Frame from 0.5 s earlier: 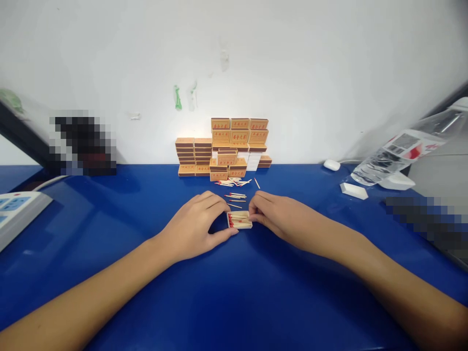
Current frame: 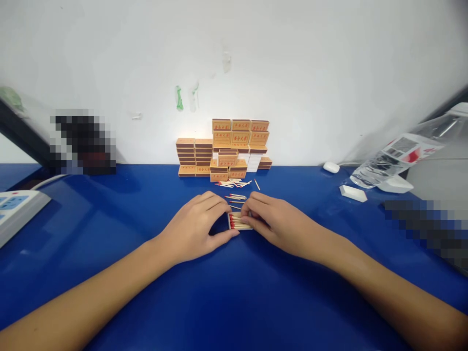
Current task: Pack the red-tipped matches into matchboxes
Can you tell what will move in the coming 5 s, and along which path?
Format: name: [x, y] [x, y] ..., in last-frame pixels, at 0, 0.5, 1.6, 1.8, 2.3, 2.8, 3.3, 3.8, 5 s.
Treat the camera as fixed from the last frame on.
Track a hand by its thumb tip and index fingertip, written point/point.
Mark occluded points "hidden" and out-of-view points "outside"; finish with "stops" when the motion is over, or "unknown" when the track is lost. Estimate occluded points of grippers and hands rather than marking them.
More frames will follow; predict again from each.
white matchbox tray: [240, 221] [241, 223] [240, 221] [237, 219] [238, 220] [236, 221] [234, 219] [230, 220] [235, 221]
bunch of red-tipped matches: [236, 197] [236, 197] [240, 203] [242, 205] [237, 221] [236, 217] [235, 215] [232, 218] hidden
left hand: [237, 231]/[233, 217] [238, 234]/[233, 221] [236, 232]/[232, 219] [235, 229]/[230, 216] [236, 230]/[230, 215] [226, 218]/[224, 221] [231, 216]/[227, 219] [237, 229]/[228, 220] [236, 230]/[229, 225]
right hand: [245, 217]/[246, 222] [246, 204]/[246, 207] [248, 201]/[251, 208] [253, 204]/[255, 211] [247, 217]/[250, 218] [251, 217]/[256, 223] [249, 215]/[249, 219] [245, 215]/[240, 215] [245, 218]/[245, 221]

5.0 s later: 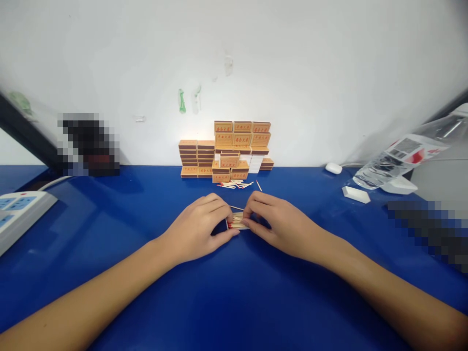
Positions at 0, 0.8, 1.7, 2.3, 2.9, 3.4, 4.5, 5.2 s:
bunch of red-tipped matches: hidden hidden [244, 185] [244, 185] [244, 185] [248, 192] [235, 217] [237, 217]
left hand: [239, 232]/[232, 227] [239, 233]/[231, 227] [239, 230]/[234, 224] [237, 231]/[234, 224] [237, 229]/[233, 220] [235, 227]/[234, 208] [237, 228]/[232, 219] [237, 227]/[233, 221]
right hand: [247, 220]/[247, 223] [246, 218]/[246, 223] [253, 206]/[251, 210] [248, 201]/[250, 206] [252, 188]/[250, 186] [255, 189]/[257, 194] [241, 213]/[240, 217] [244, 216]/[242, 219]

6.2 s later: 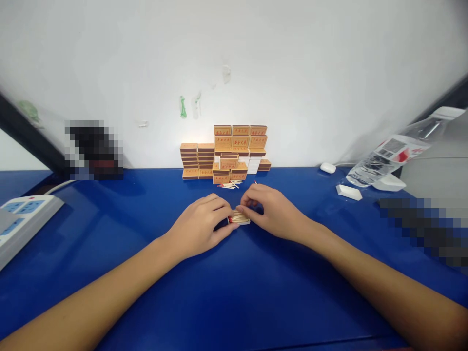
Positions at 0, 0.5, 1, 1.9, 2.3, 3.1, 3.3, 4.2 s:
orange matchbox sleeve: [265, 163] [265, 163] [265, 163] [270, 158] [237, 199] hidden hidden hidden
left hand: [238, 223]/[235, 221] [237, 225]/[235, 218] [235, 223]/[236, 208] [237, 223]/[235, 208] [237, 214]/[235, 187] [238, 228]/[237, 213] [238, 229]/[236, 214] [236, 228]/[239, 196]
right hand: [241, 205]/[244, 208] [241, 186]/[243, 190] [268, 174]/[272, 179] [269, 159]/[275, 156] [246, 206]/[247, 193] [245, 215]/[242, 217] [243, 218]/[242, 219] [241, 199]/[244, 204]

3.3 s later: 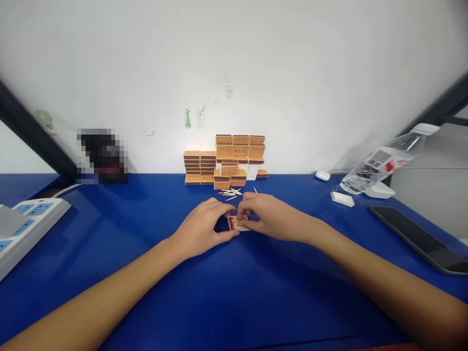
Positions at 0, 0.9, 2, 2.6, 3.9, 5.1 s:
white matchbox tray: [238, 223] [239, 223] [239, 224] [240, 220] [233, 202] [234, 200]
orange matchbox sleeve: hidden hidden hidden [257, 204] [253, 202] [247, 200]
left hand: [239, 233]/[236, 219] [236, 232]/[239, 201] [236, 232]/[238, 194] [237, 229]/[239, 193] [232, 208]/[228, 192] [235, 206]/[227, 188]
right hand: [243, 222]/[242, 223] [241, 204]/[244, 209] [241, 219]/[246, 224] [255, 204]/[253, 195] [253, 210]/[241, 198] [246, 195]/[236, 192]

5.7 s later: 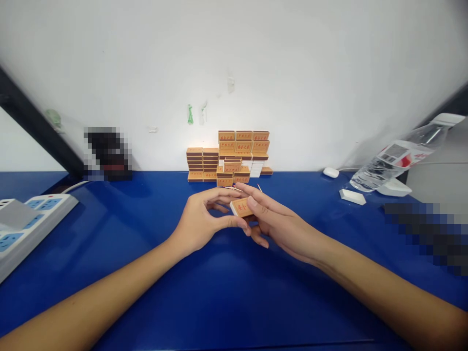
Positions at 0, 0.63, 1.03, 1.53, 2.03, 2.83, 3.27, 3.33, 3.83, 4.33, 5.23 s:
white matchbox tray: [234, 210] [225, 195] hidden hidden hidden hidden hidden hidden hidden hidden hidden
orange matchbox sleeve: [243, 208] [236, 195] [205, 173] [207, 178] [205, 171] [208, 173] stops
orange matchbox sleeve: [266, 172] [266, 172] [266, 172] [266, 172] [266, 172] [266, 172] [266, 172] [266, 172] [267, 168] [275, 169] [271, 183]
white matchbox tray: [256, 169] [256, 169] [256, 169] [256, 169] [256, 169] [256, 169] [256, 169] [256, 169] [256, 169] [256, 169] [252, 218]
left hand: [249, 222]/[242, 197] [234, 200]/[230, 184] [203, 172]/[201, 168] [211, 179]/[205, 171] [204, 168]/[202, 166] [205, 167]/[200, 171] [207, 175]/[204, 171] [207, 176]/[204, 170] [208, 193]/[204, 194] [211, 197]/[208, 199] [230, 221]/[225, 202]
right hand: [245, 197]/[233, 185] [249, 188]/[241, 183] [253, 184]/[247, 186] [250, 191]/[249, 197] [250, 193]/[250, 198] [252, 195]/[250, 199] [256, 192]/[254, 196] [259, 189]/[257, 193] [267, 166]/[270, 172] [277, 170]/[285, 178] [256, 221]/[245, 202]

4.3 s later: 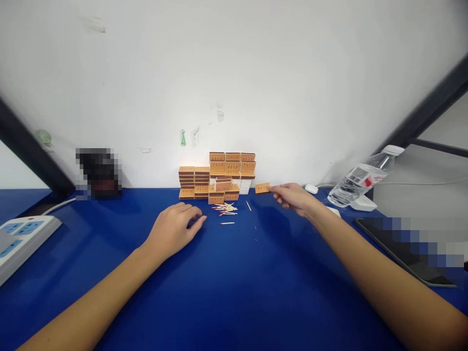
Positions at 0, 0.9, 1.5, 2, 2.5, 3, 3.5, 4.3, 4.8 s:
orange matchbox sleeve: [263, 188] [260, 202] stops
white matchbox tray: [245, 186] [241, 239] [228, 245] [227, 239] [227, 241] [225, 236] [224, 239] [223, 233] [222, 234]
red-tipped match: [227, 223] [227, 223] [226, 217] [226, 243] hidden hidden hidden hidden hidden
bunch of red-tipped matches: [229, 213] [229, 213] [229, 213] [229, 213] [225, 216] [231, 221] [225, 241] stops
left hand: [204, 217]/[200, 219] [221, 242]/[217, 222] [226, 254]/[221, 244] [223, 247]/[219, 236] [226, 249]/[221, 239] [224, 245]/[218, 233] [224, 246]/[218, 236] [222, 241]/[217, 232] [223, 242]/[217, 232]
right hand: [264, 189]/[272, 197] [246, 242]/[235, 222] [235, 218]/[237, 223] [233, 225]/[234, 229] [231, 215]/[234, 217] [239, 217]/[243, 223] [230, 235]/[228, 237] [232, 234]/[238, 240] [233, 234]/[236, 240]

